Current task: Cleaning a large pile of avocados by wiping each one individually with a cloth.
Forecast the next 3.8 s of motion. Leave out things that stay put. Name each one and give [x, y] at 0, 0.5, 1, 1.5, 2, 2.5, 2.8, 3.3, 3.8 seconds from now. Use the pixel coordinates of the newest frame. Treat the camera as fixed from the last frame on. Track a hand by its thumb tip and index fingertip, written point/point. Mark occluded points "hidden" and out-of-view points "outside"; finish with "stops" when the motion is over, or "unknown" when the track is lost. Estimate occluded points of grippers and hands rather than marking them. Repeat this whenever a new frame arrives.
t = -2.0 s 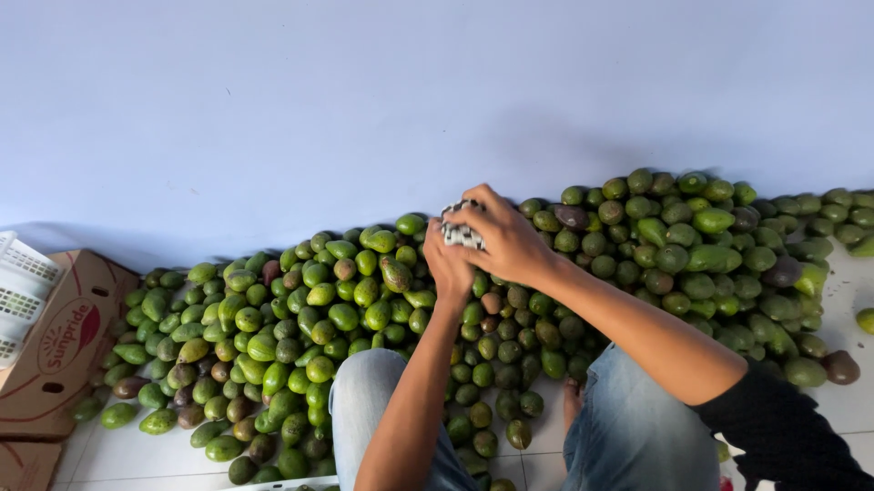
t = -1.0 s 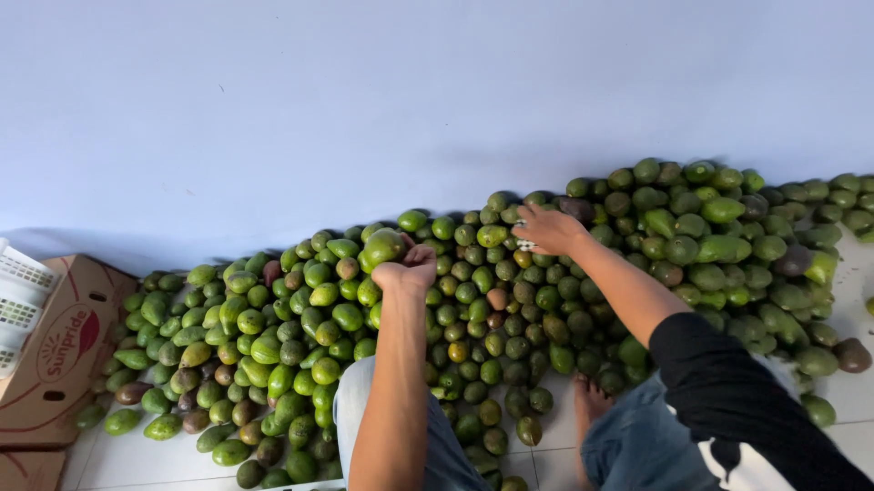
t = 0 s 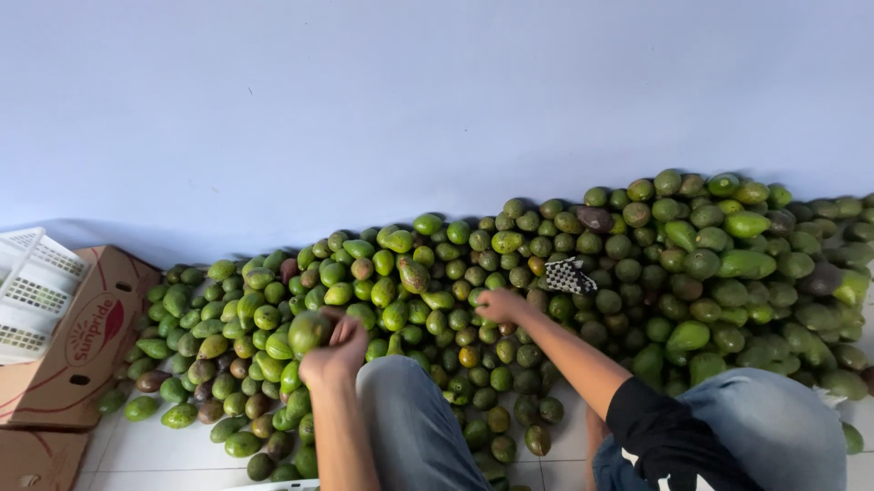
bright green avocado: hidden hidden hidden hidden hidden hidden hidden [363, 230] [418, 238]
left hand: [320, 325]/[314, 323] [275, 453]/[276, 444] [243, 445]/[256, 450] [339, 228]/[346, 236] [330, 220]/[337, 225] [332, 217]/[337, 220] [337, 222]/[342, 225] [330, 226]/[344, 230] [397, 211]/[422, 212]
right hand: [478, 314]/[482, 310] [431, 391]/[433, 386] [448, 394]/[449, 392] [433, 359]/[438, 360] [394, 279]/[396, 277] [356, 256]/[346, 247] [356, 257]/[341, 242] [364, 242]/[355, 216] [425, 254]/[403, 217]

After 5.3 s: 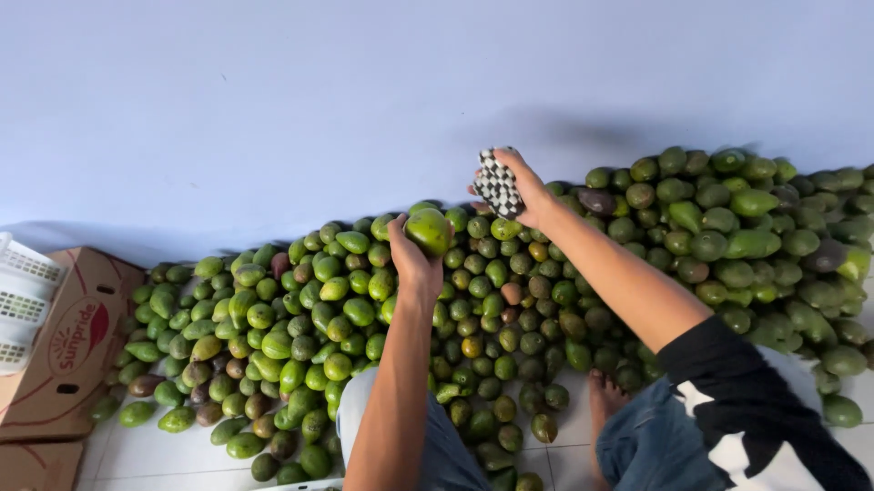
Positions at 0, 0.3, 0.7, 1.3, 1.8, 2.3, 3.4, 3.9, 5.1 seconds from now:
black-and-white checkered cloth: [497, 184] [489, 214] [485, 226] [491, 227] [482, 235] [472, 233] [497, 225] [496, 228] [485, 254]
bright green avocado: [427, 230] [440, 231] [458, 238] [459, 237] [452, 227] [452, 220] [471, 236] [469, 237] [458, 229]
left hand: [401, 206]/[412, 210] [414, 208]/[430, 201] [428, 221]/[448, 217] [431, 223]/[448, 219] [419, 224]/[438, 224] [444, 219]/[448, 216] [434, 220]/[458, 221] [438, 221]/[457, 223] [421, 225]/[440, 221]
right hand: [490, 146]/[483, 160] [470, 185]/[479, 177] [483, 195]/[477, 194] [481, 204]/[483, 198] [460, 226]/[472, 200] [455, 241]/[467, 216] [490, 200]/[487, 196] [483, 195]/[496, 180] [488, 214]/[509, 221]

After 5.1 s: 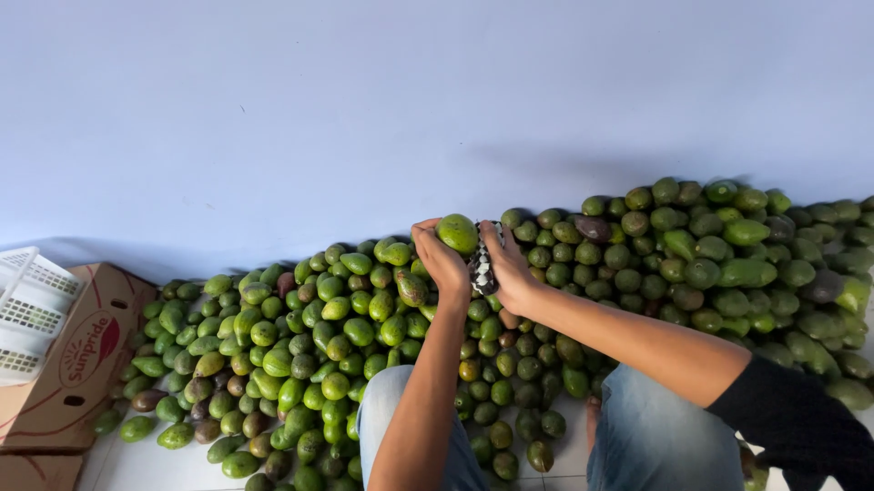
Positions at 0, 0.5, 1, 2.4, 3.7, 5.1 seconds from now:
black-and-white checkered cloth: [483, 259] [495, 229] [480, 260] [514, 230] [475, 256] [495, 225]
bright green avocado: [457, 233] [486, 251] [454, 236] [487, 241] [454, 230] [465, 234]
left hand: [423, 229]/[441, 225] [442, 230]/[478, 241] [431, 226]/[443, 229] [452, 225]/[477, 216] [432, 229]/[451, 240] [427, 231]/[461, 228]
right hand: [485, 218]/[506, 227] [467, 229]/[474, 219] [472, 286]/[464, 258] [527, 193]/[510, 207] [461, 262]/[456, 238] [496, 203]/[492, 197]

